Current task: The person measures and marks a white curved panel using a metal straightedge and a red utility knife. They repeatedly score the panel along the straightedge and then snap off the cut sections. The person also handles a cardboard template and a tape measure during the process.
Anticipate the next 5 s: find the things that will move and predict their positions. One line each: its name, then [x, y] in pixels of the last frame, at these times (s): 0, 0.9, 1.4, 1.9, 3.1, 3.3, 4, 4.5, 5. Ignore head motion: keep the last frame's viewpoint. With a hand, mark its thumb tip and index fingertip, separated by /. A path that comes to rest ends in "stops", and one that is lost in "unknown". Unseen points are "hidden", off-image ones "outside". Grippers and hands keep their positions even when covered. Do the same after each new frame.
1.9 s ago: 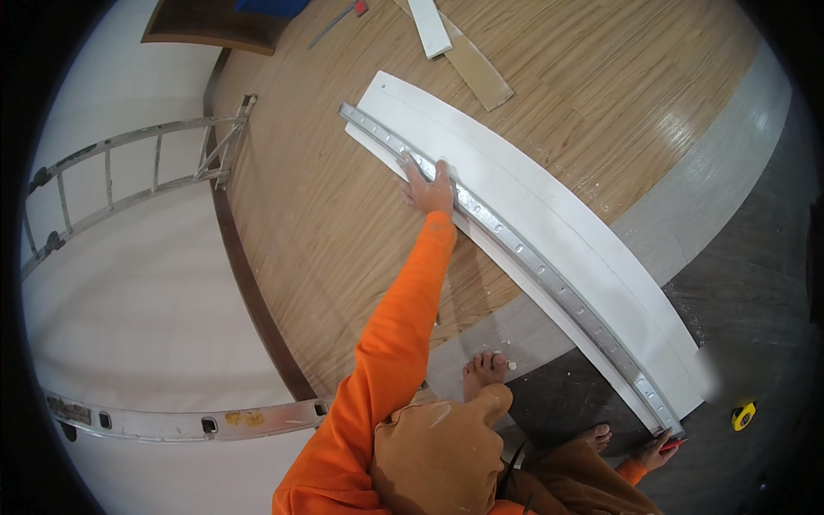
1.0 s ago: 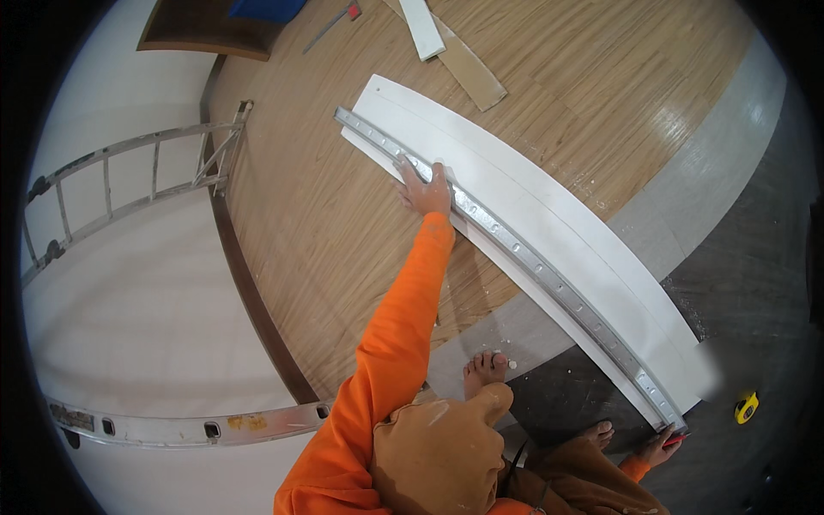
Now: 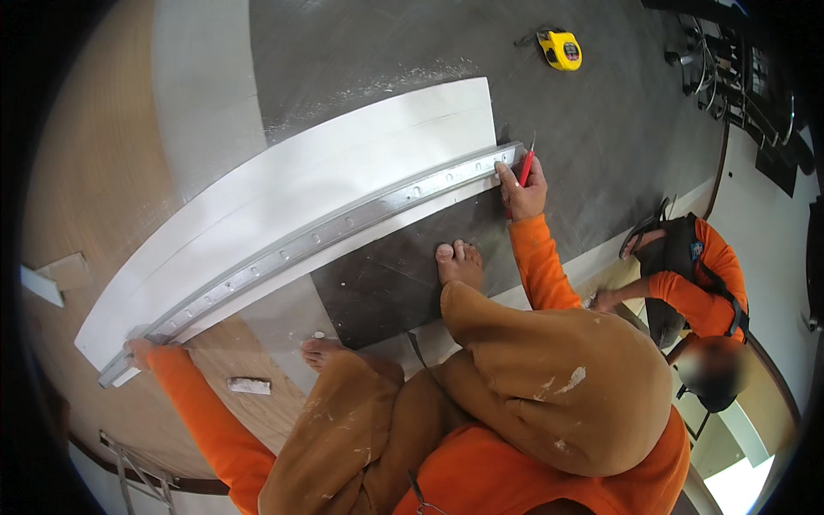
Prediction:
long metal straightedge: [317, 236] [316, 232] [311, 230] [236, 256] [230, 251] [231, 252] [181, 308] [150, 328] [141, 340]
red utility knife: [528, 166] [523, 161] [519, 158] [527, 126] [560, 102] [557, 99] [484, 61] [103, 346] [103, 362]
left hand: [129, 341]/[132, 352] [127, 334]/[131, 354] [124, 339]/[133, 349] [135, 324]/[132, 336] [142, 326]/[138, 346] [139, 330]/[134, 349] [143, 340]/[148, 353] [147, 332]/[151, 339] [150, 314]/[155, 338]
right hand: [498, 167]/[512, 154] [494, 162]/[508, 151] [491, 160]/[507, 146] [503, 139]/[519, 117] [543, 126]/[559, 97] [538, 127]/[561, 96] [470, 90]/[464, 53] [110, 351]/[102, 338] [110, 362]/[104, 354]

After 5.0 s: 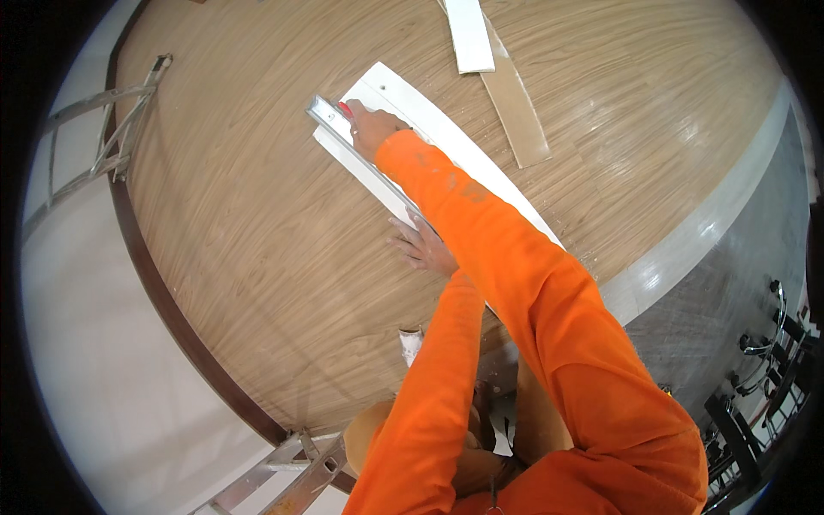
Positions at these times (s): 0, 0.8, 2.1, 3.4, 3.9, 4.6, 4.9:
long metal straightedge: [393, 184] [340, 121] [391, 179] [391, 183] [346, 137] [403, 189] [408, 194]
red utility knife: [346, 109] [350, 109] [391, 155] [351, 113] [355, 125] [410, 174] [419, 182]
right hand: [354, 128]/[355, 113] [362, 125]/[365, 115] [411, 182]/[416, 173] [357, 131]/[365, 123] [367, 144]/[372, 136] [419, 196]/[428, 190] [432, 208]/[442, 201]

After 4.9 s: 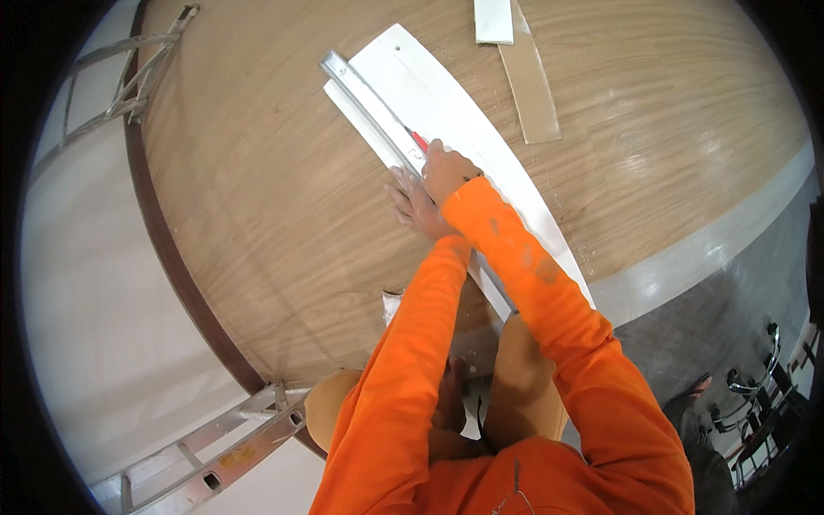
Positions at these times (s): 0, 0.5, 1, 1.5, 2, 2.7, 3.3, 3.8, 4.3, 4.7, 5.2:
long metal straightedge: [409, 154] [428, 174] [478, 245] [488, 254] [466, 238] [478, 245] [484, 251] [484, 253] [478, 250] [480, 261] [476, 272]
red utility knife: [421, 143] [467, 204] [398, 120] hidden hidden [484, 212] [496, 244] [506, 243] [485, 231] [478, 230] [475, 228]
left hand: [447, 174]/[404, 167] [421, 176]/[398, 162] [440, 179]/[417, 160] [448, 172]/[415, 155] [429, 177]/[411, 156] [427, 185]/[404, 159] [437, 169]/[402, 157] [443, 170]/[403, 159] [442, 169]/[401, 156] [440, 167]/[400, 150] [438, 168]/[404, 149]
right hand: [430, 170]/[442, 165] [479, 221]/[486, 218] [416, 151]/[409, 120] [427, 171]/[425, 144] [480, 236]/[470, 207] [495, 235]/[502, 226] [506, 265]/[510, 257] [510, 250]/[512, 246] [494, 237]/[497, 255] [484, 237]/[489, 254] [477, 235]/[488, 257]

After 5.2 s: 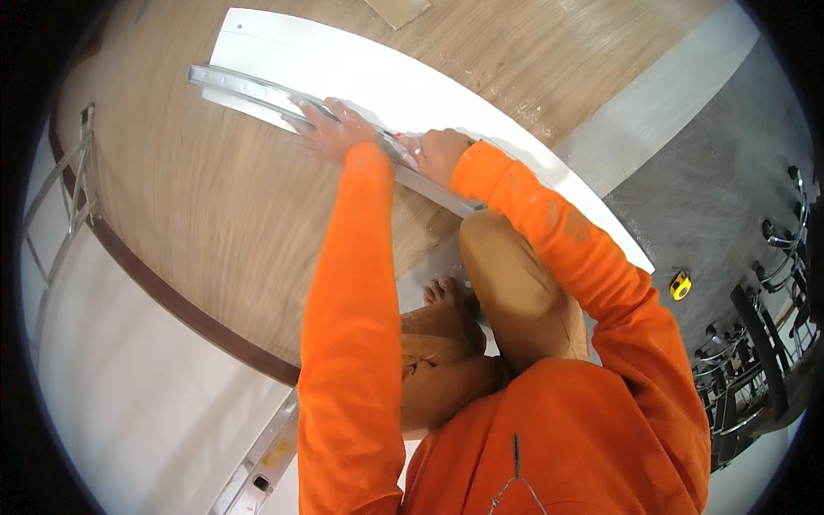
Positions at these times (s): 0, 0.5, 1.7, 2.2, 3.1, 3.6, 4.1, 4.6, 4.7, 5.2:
long metal straightedge: [422, 182] [438, 176] [438, 175] [436, 178] [429, 187] [431, 194] [430, 191] [422, 191] [417, 185] [433, 190]
red utility knife: [400, 138] [479, 176] [458, 162] [505, 197] [570, 253] [540, 226] [499, 208] [565, 252] stops
left hand: [330, 101]/[292, 102] [336, 105]/[296, 98] [327, 99]/[291, 98] [322, 97]/[282, 97] [309, 102]/[278, 98] [311, 100]/[278, 103] [312, 100]/[278, 101] [298, 99]/[271, 101] [289, 99]/[267, 100] [313, 101]/[279, 106]
right hand: [403, 144]/[431, 161] [477, 179]/[488, 184] [457, 164]/[469, 171] [512, 200]/[503, 197] [566, 250]/[569, 258] [551, 230]/[554, 241] [512, 215]/[520, 229] [565, 253]/[565, 264] stops

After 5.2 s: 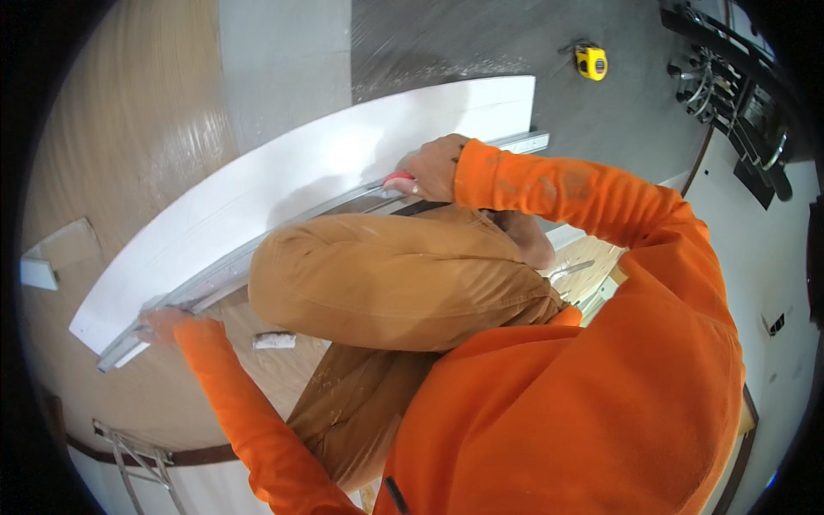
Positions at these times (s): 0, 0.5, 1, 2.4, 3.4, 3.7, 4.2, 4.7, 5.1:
long metal straightedge: [270, 234] [267, 242] [263, 237] [291, 219] [269, 230] [270, 228] [273, 223] [245, 247] [250, 248]
red utility knife: [399, 178] [476, 154] [456, 166] [511, 143] [497, 145] [515, 142] [676, 188] [472, 151] [459, 154]
left hand: [141, 314]/[139, 329] [140, 317]/[136, 331] [139, 317]/[138, 332] [137, 315]/[134, 322] [139, 315]/[138, 328] [138, 313]/[138, 325] [138, 313]/[134, 322] [147, 288]/[133, 307] [142, 290]/[130, 314]
right hand: [388, 190]/[417, 182] [461, 162]/[485, 160] [447, 172]/[478, 166] [500, 148]/[508, 142] [480, 149]/[500, 146] [499, 146]/[512, 142] [663, 184]/[670, 189] [461, 163]/[455, 122] [451, 154]/[447, 128]

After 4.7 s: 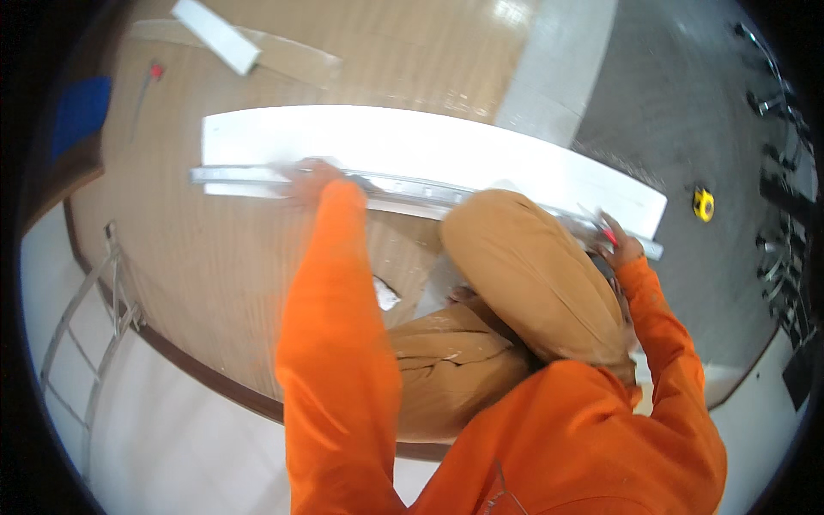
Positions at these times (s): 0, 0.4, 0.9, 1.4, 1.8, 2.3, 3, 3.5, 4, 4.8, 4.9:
long metal straightedge: [431, 194] [437, 197] [463, 258] [447, 258] stops
long white drywall panel with brown back: [440, 160] [440, 160] [440, 160] [440, 160] [455, 156] [454, 160] [508, 171] stops
red utility knife: [609, 236] [603, 232] [589, 280] [641, 151] [661, 161] stops
left hand: [306, 165]/[275, 168] [298, 163]/[266, 170] [302, 223]/[273, 234] [390, 181]/[359, 157] [411, 176]/[405, 106] [404, 167]/[409, 107] [440, 192]/[455, 183] [433, 212]/[451, 197] [433, 213]/[451, 198] [428, 196]/[453, 162] [426, 198]/[452, 164]
right hand: [594, 247]/[602, 213] [591, 235]/[596, 214] [578, 272]/[581, 251] [638, 143]/[645, 132] [575, 179]/[589, 143] [579, 196]/[592, 158] [624, 237]/[624, 230] [590, 247]/[586, 230] [584, 244]/[580, 228] [578, 225]/[581, 198] [577, 226]/[579, 198]

